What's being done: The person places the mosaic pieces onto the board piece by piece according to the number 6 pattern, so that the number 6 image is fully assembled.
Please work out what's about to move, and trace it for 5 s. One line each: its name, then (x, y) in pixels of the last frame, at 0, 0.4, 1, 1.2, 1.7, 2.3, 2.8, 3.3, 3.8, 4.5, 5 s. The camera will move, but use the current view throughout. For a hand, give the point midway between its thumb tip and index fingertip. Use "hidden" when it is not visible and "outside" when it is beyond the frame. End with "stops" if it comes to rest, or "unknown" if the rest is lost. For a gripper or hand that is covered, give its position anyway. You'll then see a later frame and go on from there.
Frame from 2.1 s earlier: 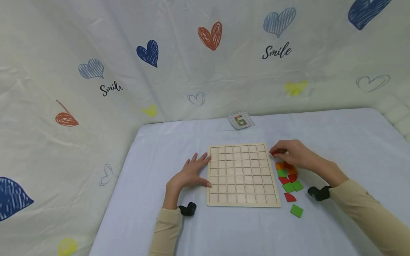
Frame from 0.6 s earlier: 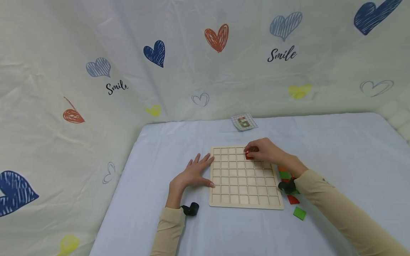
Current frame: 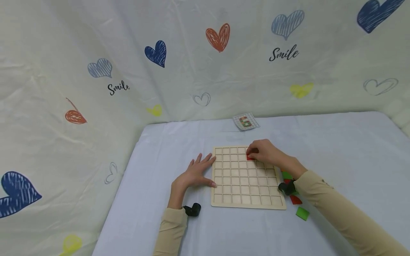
orange square mosaic piece: (286, 168) (286, 168) (286, 168) (286, 168) (286, 168) (286, 168) (286, 168) (287, 167) (283, 164) (273, 157) (260, 153)
right hand: (254, 156) (257, 154) (273, 158) (279, 160) (287, 167) (289, 169) (288, 169) (291, 167) (290, 164) (280, 158) (267, 155)

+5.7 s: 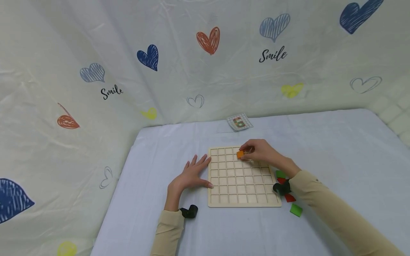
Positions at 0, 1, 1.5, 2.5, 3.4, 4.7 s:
red quarter-circle mosaic piece: (291, 172) (291, 172) (291, 172) (291, 172) (289, 171) (264, 157)
right hand: (246, 155) (246, 156) (258, 159) (290, 160) (295, 172) (270, 158)

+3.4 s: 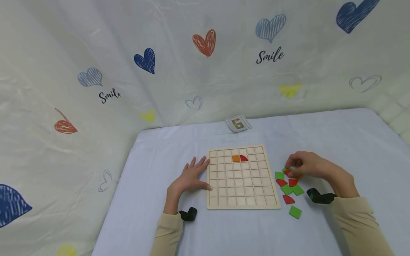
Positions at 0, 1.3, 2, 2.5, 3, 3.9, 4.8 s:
red quarter-circle mosaic piece: (288, 172) (262, 158) (245, 155) (236, 158) stops
right hand: (294, 173) (268, 159) (250, 155) (239, 157) (238, 159) (246, 154) (277, 160)

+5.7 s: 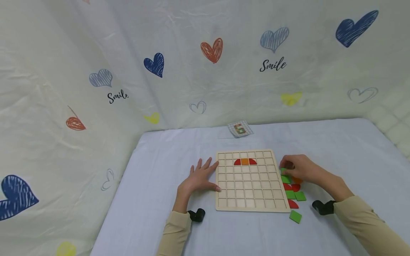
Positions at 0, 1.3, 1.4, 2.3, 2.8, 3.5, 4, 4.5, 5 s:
green square mosaic piece: (284, 171) (271, 162) (269, 162) (254, 164) (248, 167) (239, 168) stops
right hand: (287, 172) (277, 162) (276, 162) (261, 165) (253, 167) (243, 170) (243, 170) (251, 167) (267, 168)

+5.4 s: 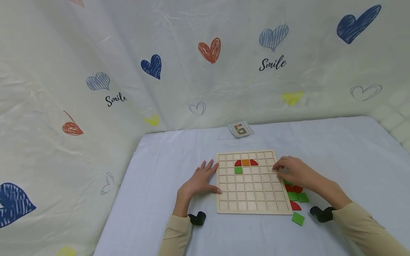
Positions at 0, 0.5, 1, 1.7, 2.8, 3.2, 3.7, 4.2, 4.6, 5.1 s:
orange square mosaic piece: (300, 181) (300, 181) (300, 181) (301, 181) (289, 179) (274, 176) (263, 177) (253, 175) (245, 175) (240, 176)
right hand: (281, 175) (290, 179) (294, 182) (306, 182) (292, 179) (281, 177) (270, 178) (259, 178) (252, 178) (246, 178)

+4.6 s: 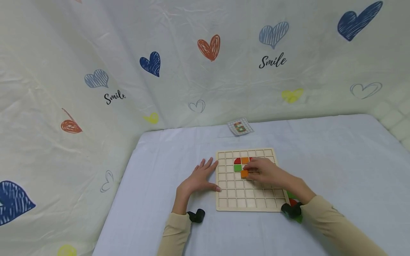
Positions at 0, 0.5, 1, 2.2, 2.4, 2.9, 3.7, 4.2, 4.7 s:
right hand: (251, 176) (246, 176) (245, 177) (275, 177) (280, 180) (290, 184) (294, 182) (293, 182) (290, 183)

